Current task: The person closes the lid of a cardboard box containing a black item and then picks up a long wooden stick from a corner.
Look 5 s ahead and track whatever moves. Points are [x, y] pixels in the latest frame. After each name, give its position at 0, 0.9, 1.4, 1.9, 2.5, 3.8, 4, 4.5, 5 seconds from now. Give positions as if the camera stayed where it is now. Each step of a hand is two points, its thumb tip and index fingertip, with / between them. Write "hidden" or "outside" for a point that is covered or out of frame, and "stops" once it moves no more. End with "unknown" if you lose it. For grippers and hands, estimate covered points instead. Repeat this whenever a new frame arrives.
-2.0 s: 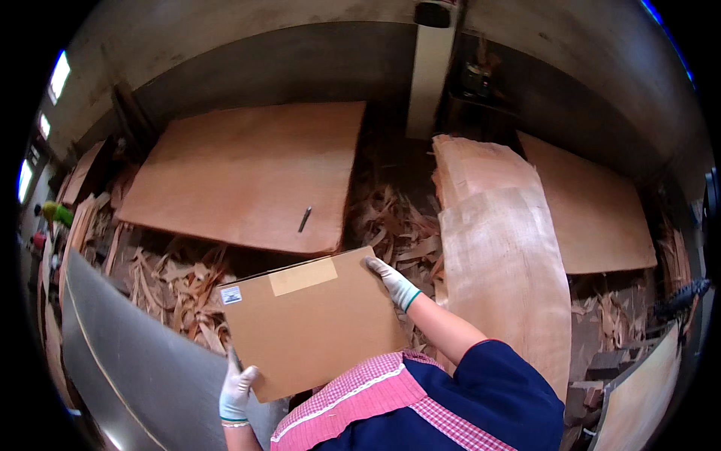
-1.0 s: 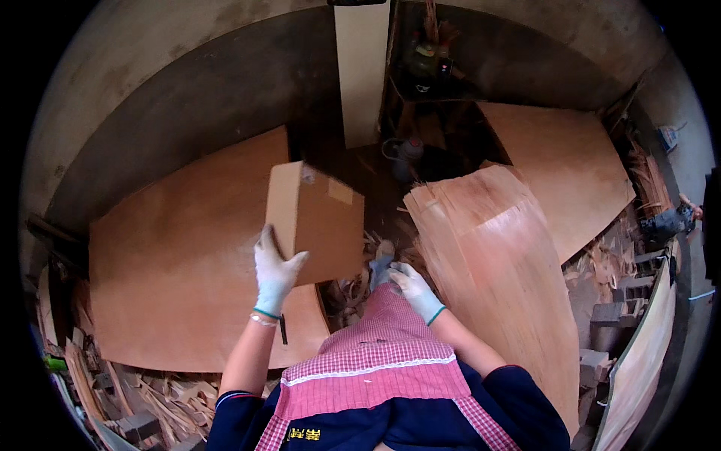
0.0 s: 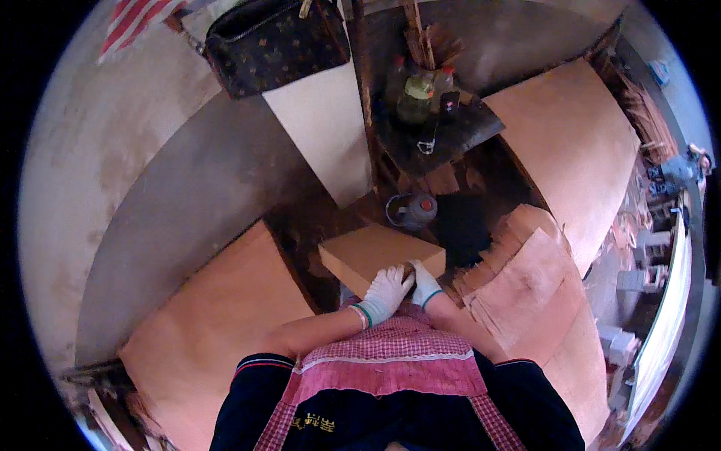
brown cardboard box: [379, 257] [407, 256] [406, 254] [407, 251] [405, 218] [372, 180] [373, 180] [374, 190] [376, 209]
long wooden stick: [364, 90] [364, 90] [364, 90] [364, 90] [325, 81] [303, 101] [303, 106] [379, 112] [379, 112]
left hand: [402, 293]/[408, 271] [273, 127]/[269, 113] [257, 148]/[250, 139] [357, 107]/[345, 95] [356, 79]/[355, 84] [340, 108]/[339, 102] [341, 123]/[340, 115] [334, 157]/[328, 148] [371, 198]/[355, 195]
right hand: [412, 259]/[404, 264] [425, 265]/[443, 272] [421, 261]/[441, 266] [417, 263]/[448, 259] [410, 239]/[447, 222] [356, 185]/[384, 167] [357, 185]/[385, 166] [358, 199]/[389, 183] [355, 219]/[381, 200]

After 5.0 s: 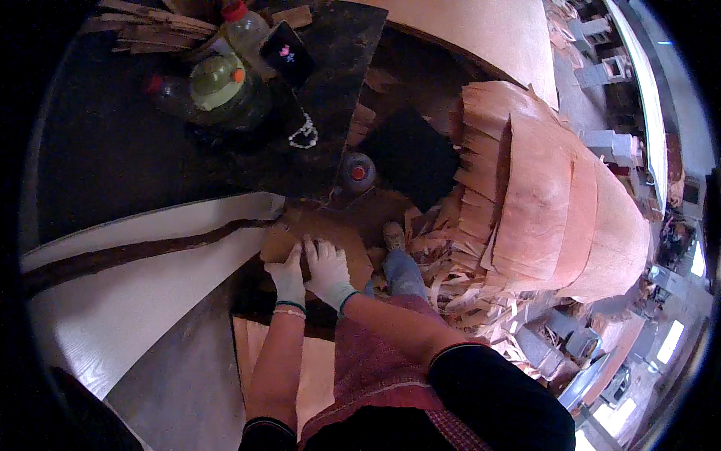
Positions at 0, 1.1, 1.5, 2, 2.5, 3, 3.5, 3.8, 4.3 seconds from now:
brown cardboard box: [315, 245] [305, 216] [305, 233] [316, 238] [326, 217] [336, 207] [329, 209] [312, 205] [279, 199]
small black stool: [412, 158] [412, 158] [412, 158] [408, 143] [437, 157] stops
left hand: [299, 242]/[281, 245] [274, 227]/[258, 235] [256, 240]/[239, 240] [249, 247]/[252, 242] [264, 230]/[269, 224] [281, 213]/[286, 210] [277, 197]/[271, 196] [281, 189]/[272, 188] [248, 273]/[245, 273]
right hand: [306, 277]/[310, 235] [395, 241]/[401, 221] [425, 210]/[422, 216] [445, 187]/[440, 188] [407, 232]/[405, 225] [362, 195]/[363, 191] [360, 206]/[358, 207] [325, 223]/[330, 212] [329, 224]/[331, 212]

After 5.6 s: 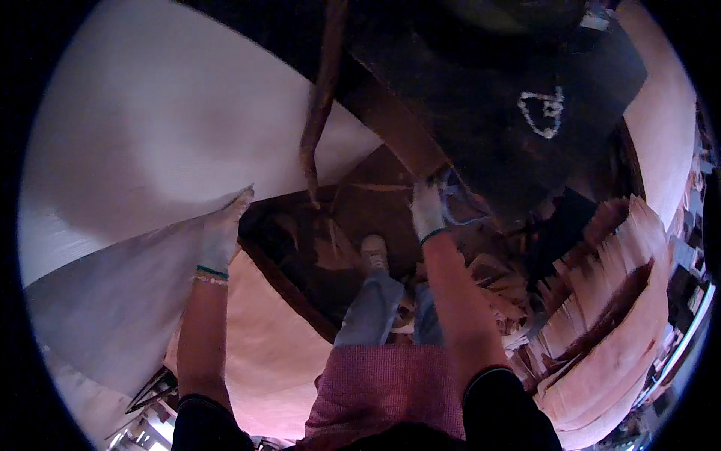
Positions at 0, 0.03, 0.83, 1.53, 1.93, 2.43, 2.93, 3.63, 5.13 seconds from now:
long wooden stick: [322, 96] [322, 96] outside hidden hidden hidden hidden hidden hidden
left hand: [242, 197]/[243, 188] [245, 196]/[245, 188] outside unknown
right hand: [412, 181]/[420, 169] [407, 192]/[413, 178] [468, 331]/[470, 324] [468, 335]/[468, 328] [464, 335]/[468, 328] [471, 338]/[474, 327] [474, 317]/[475, 310] [478, 321]/[475, 318] [477, 327]/[479, 321]

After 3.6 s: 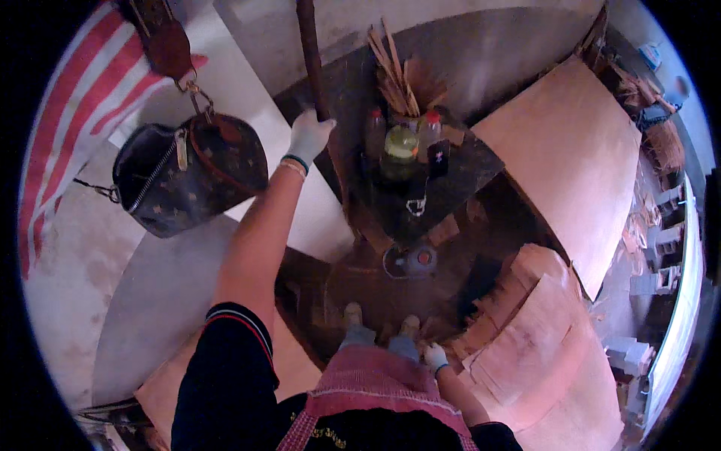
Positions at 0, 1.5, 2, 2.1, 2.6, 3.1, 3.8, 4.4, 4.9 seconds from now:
long wooden stick: [321, 110] [359, 112] [361, 158] [354, 164] [318, 151] [287, 165] [445, 184] [567, 297] [425, 327]
left hand: [341, 122]/[330, 120] [352, 126]/[333, 117] [368, 135]/[354, 125] [363, 135]/[348, 125] [327, 142]/[313, 126] [288, 142]/[275, 134] [388, 243]/[378, 222] [337, 367]/[334, 352] [353, 333]/[345, 322]
right hand: [425, 349]/[423, 349] [426, 357]/[429, 356] [424, 371]/[424, 369] [423, 369]/[425, 370] [407, 351]/[409, 352] [420, 354]/[423, 356] [402, 283]/[415, 259] [664, 286]/[640, 290] unknown

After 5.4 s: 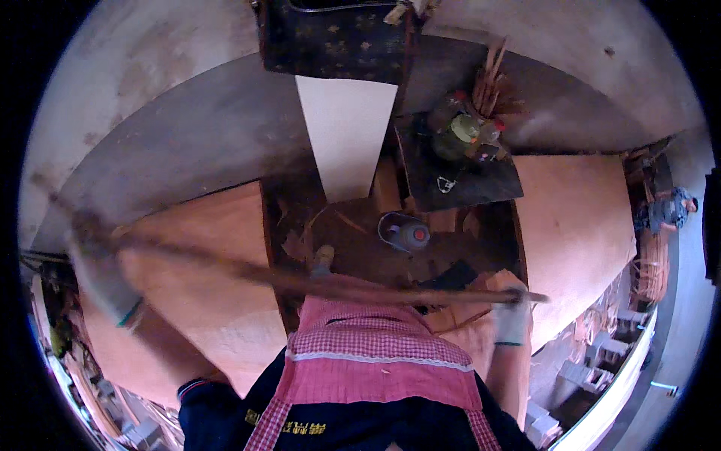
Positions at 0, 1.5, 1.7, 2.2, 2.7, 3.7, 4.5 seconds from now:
long wooden stick: [293, 282] [412, 86] [384, 137] [382, 132] stops
left hand: [86, 242]/[84, 223] [283, 302]/[280, 300] [260, 316]/[259, 316] [260, 292]/[262, 294] [261, 288]/[261, 289] [347, 390]/[349, 388] [304, 336]/[300, 334]
right hand: [514, 291]/[508, 291] [397, 106]/[419, 96] [388, 94]/[403, 82] [394, 104]/[404, 95] [384, 148]/[400, 136] [388, 294]/[391, 289] [436, 271]/[441, 267]

